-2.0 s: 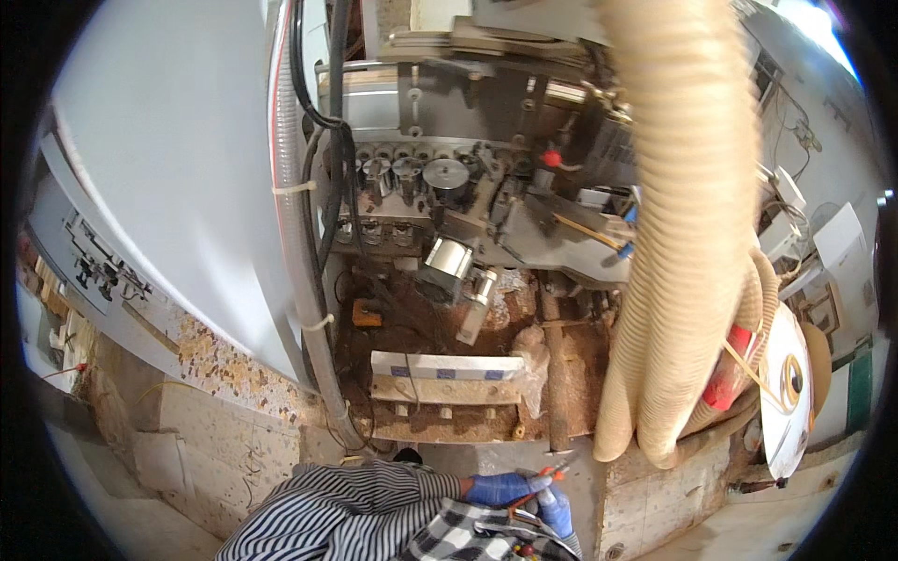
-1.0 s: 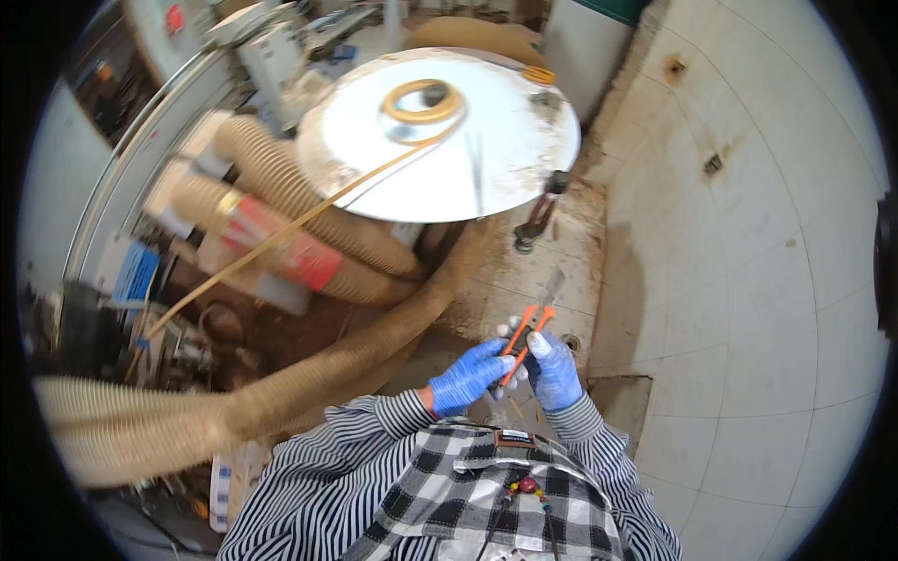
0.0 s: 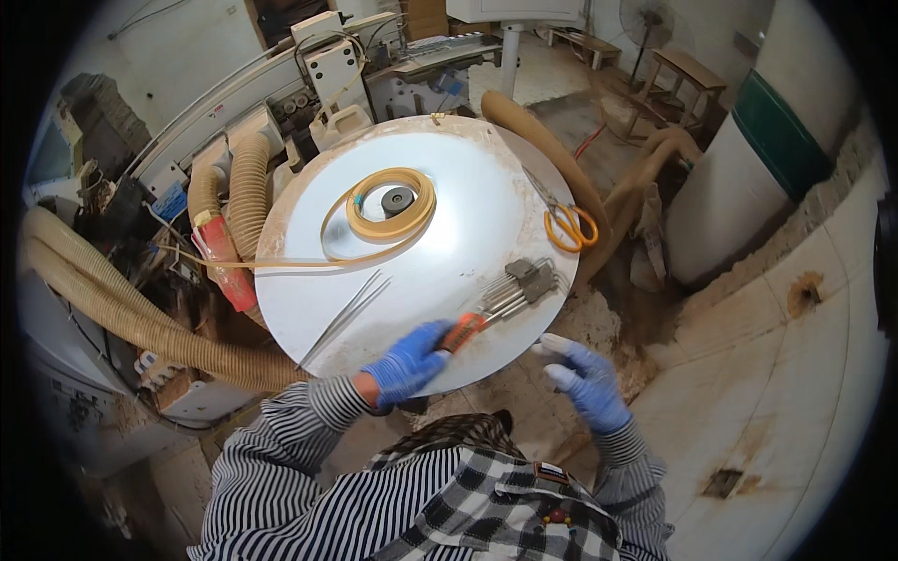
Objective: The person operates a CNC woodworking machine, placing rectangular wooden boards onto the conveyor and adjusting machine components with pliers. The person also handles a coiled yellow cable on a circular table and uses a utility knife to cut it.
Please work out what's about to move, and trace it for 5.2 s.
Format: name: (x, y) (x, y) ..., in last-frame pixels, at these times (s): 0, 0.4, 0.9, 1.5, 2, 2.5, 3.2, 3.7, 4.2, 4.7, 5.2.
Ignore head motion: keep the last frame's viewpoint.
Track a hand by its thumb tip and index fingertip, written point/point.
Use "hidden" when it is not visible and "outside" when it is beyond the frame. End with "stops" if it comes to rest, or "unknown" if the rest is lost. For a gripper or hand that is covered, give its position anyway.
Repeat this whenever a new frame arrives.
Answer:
orange utility knife: (464, 331) (441, 324) (441, 324) (441, 324) (441, 324) (441, 324) (441, 324) (441, 324) hidden hidden hidden
small piece of green tape: hidden (355, 203) (354, 204) (354, 198) (494, 176) (655, 177) hidden hidden hidden hidden hidden
left hand: (450, 358)/(456, 330) (412, 308)/(406, 292) (374, 233)/(362, 221) (374, 234)/(365, 226) (447, 226)/(425, 200) (447, 224)/(416, 205) (502, 268)/(482, 260) (603, 100)/(593, 108) (527, 88)/(522, 91) (502, 62)/(497, 71) (504, 67)/(502, 73)
right hand: (550, 370)/(544, 341) (576, 253)/(564, 238) (371, 202)/(355, 199) (365, 200)/(359, 199) (510, 189)/(504, 178) (660, 191)/(655, 183) (618, 144)/(605, 138) (648, 157)/(647, 160) (583, 89)/(580, 90) (536, 58)/(533, 61) (521, 61)/(523, 64)

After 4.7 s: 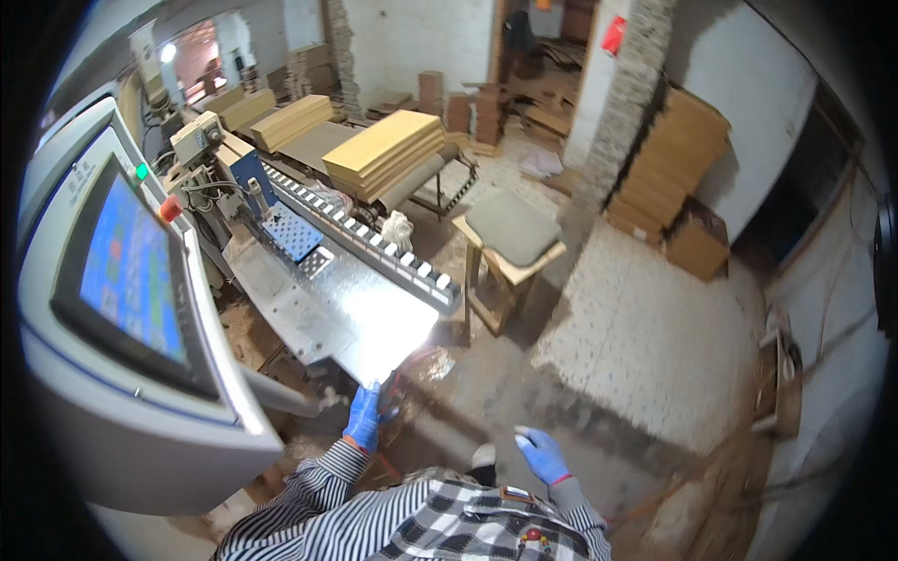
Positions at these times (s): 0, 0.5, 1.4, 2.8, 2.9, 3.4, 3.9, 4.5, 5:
rectangular light wood board: (383, 140) (383, 140) (383, 140) (384, 148) (379, 154) (387, 171) (411, 181) (418, 161) (398, 143)
left hand: (374, 382)/(378, 377) (350, 389)/(350, 390) (365, 450)/(359, 463) (412, 323)/(422, 335) (406, 319)/(417, 332) (412, 307)/(409, 325) (471, 255)/(456, 273) (447, 311)/(448, 330) (400, 275)/(391, 296)
right hand: (518, 439)/(518, 431) (604, 383)/(605, 387) (409, 203)/(402, 202) (408, 144)/(413, 155) (403, 142)/(402, 154) (422, 150)/(421, 155) (400, 202)/(400, 208) (391, 207)/(381, 223) (402, 199)/(394, 205)

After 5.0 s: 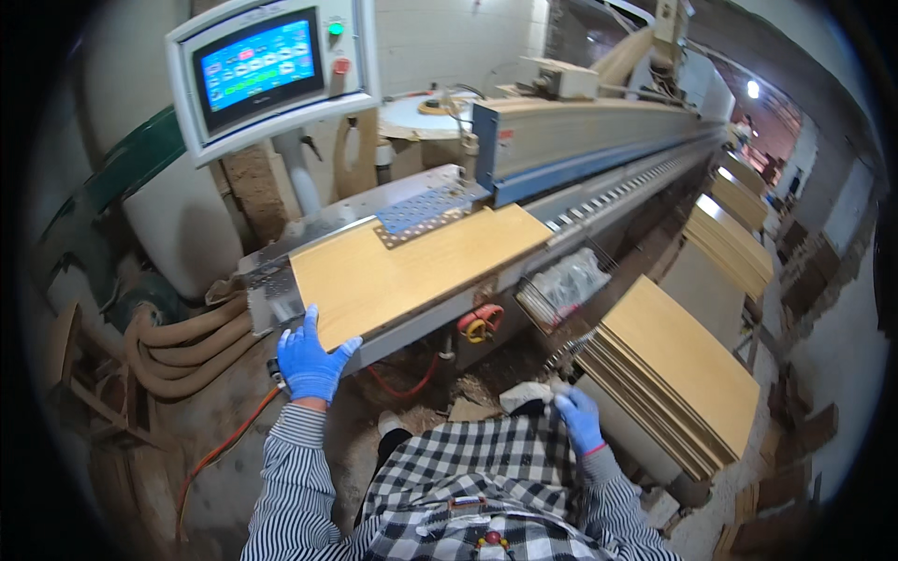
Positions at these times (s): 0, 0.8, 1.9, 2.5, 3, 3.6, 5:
rectangular light wood board: (417, 264) (701, 148) stops
rectangular light wood board: (681, 362) (691, 361) (646, 384) (406, 351) (336, 298) (376, 294) (381, 293)
left hand: (352, 342)/(311, 312) (343, 332)/(323, 310) (352, 341)/(330, 314) (350, 439)/(314, 404) (287, 379)/(258, 358) (262, 376)/(220, 348) (255, 377)/(232, 359)
right hand: (558, 400)/(552, 389) (599, 383)/(598, 359) (681, 438)/(674, 435) (491, 374)/(483, 376) (464, 362)/(458, 345) (545, 386)/(549, 385) (511, 431)/(519, 413)

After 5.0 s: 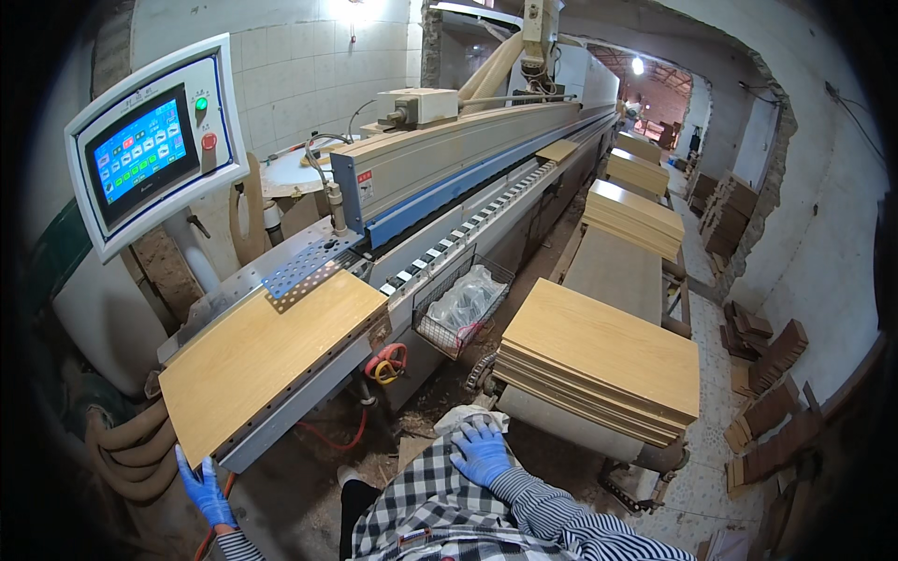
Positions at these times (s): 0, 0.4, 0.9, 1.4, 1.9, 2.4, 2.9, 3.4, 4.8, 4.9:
rectangular light wood board: (269, 358) (261, 361) (258, 359) (259, 360) (299, 334) (522, 151) stops
rectangular light wood board: (606, 345) (606, 345) (606, 345) (606, 345) (606, 345) (606, 342) (603, 344) (609, 344) (309, 403) (274, 407)
left hand: (201, 458)/(177, 444) (209, 461)/(181, 444) (211, 462)/(181, 445) (213, 461)/(184, 444) (255, 425)/(222, 413) (276, 404)/(246, 380) (275, 403)/(248, 384) (279, 400)/(254, 382) (298, 503)/(257, 479) (276, 507)/(236, 486)
right hand: (455, 456)/(457, 437) (457, 456)/(459, 437) (457, 456)/(458, 436) (458, 456)/(459, 436) (458, 455)/(460, 437) (502, 348)/(492, 329) (510, 409)/(504, 393) (596, 380)/(584, 394) (375, 426)/(369, 423) (340, 421)/(336, 420)

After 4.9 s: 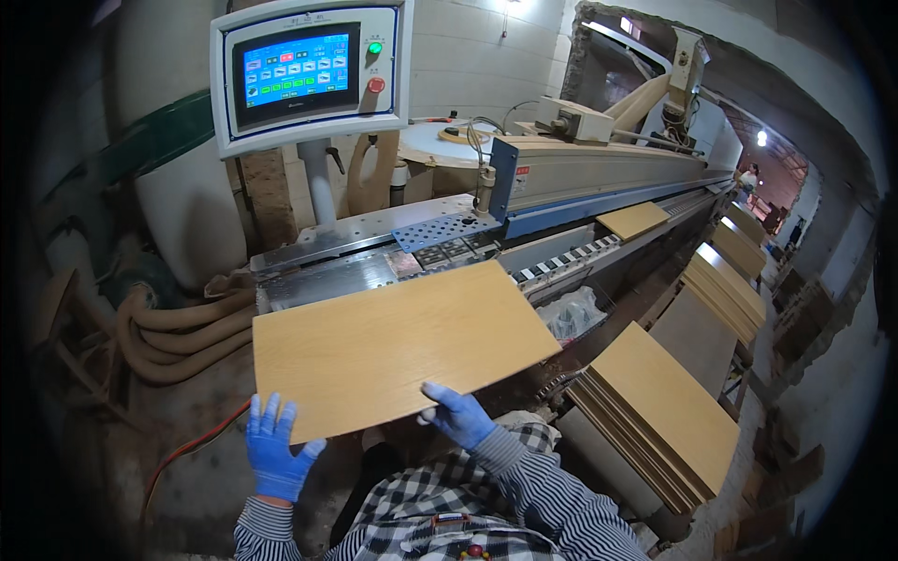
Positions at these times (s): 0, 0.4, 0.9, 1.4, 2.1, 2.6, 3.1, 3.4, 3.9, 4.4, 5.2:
rectangular light wood board: (400, 351) (357, 305) (367, 298) (367, 298) (363, 297) (351, 281) (440, 202) stops
left hand: (322, 443)/(289, 410) (292, 382)/(261, 358) (275, 379)/(247, 351) (263, 383)/(246, 358) (270, 382)/(254, 356) (345, 357)/(322, 327) (362, 350)/(340, 324) stops
right hand: (429, 385)/(423, 383) (469, 385)/(452, 371) (501, 460)/(500, 448) (502, 461)/(500, 450) (501, 461)/(500, 450) (534, 429)/(534, 419) (598, 377)/(594, 354) (607, 391)/(604, 370) (603, 383)/(597, 369) (638, 418)/(621, 428) (666, 438)/(650, 444)

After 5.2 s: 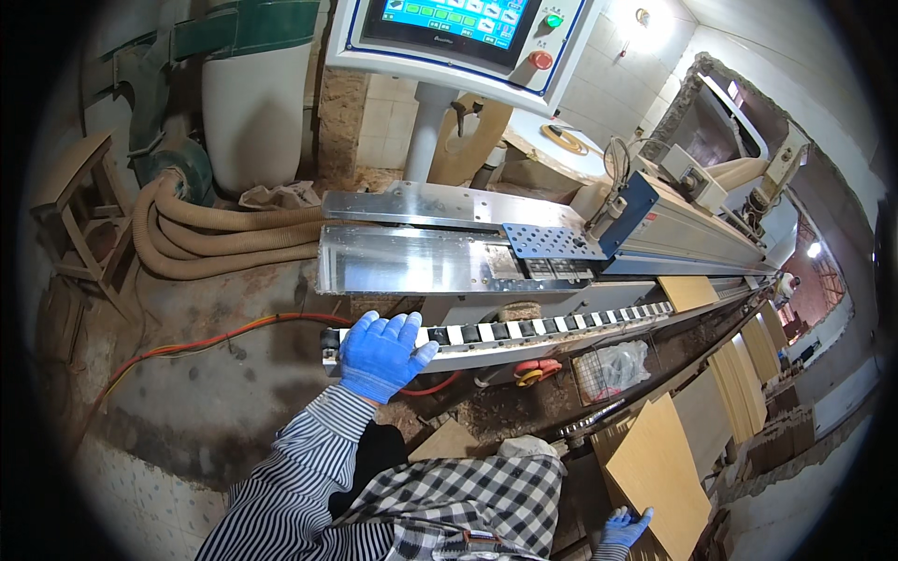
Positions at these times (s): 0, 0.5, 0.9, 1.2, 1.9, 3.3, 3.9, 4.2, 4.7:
rectangular light wood board: (659, 477) (659, 476) (658, 477) (659, 477) (659, 478) (659, 476) (666, 469) (677, 466) (685, 461)
left hand: (432, 346)/(413, 315) (431, 346)/(412, 315) (432, 345)/(412, 316) (433, 345)/(413, 314) (432, 346)/(413, 314) (432, 346)/(413, 316) (421, 352)/(415, 319) (396, 372)/(416, 354) (385, 376)/(422, 359)
right hand: (653, 507)/(637, 507) (652, 506)/(638, 505) (653, 507)/(640, 506) (653, 507)/(639, 506) (653, 507)/(640, 506) (652, 506)/(640, 504) (643, 501)/(626, 502) (647, 507)/(629, 504) (548, 469)/(539, 468)

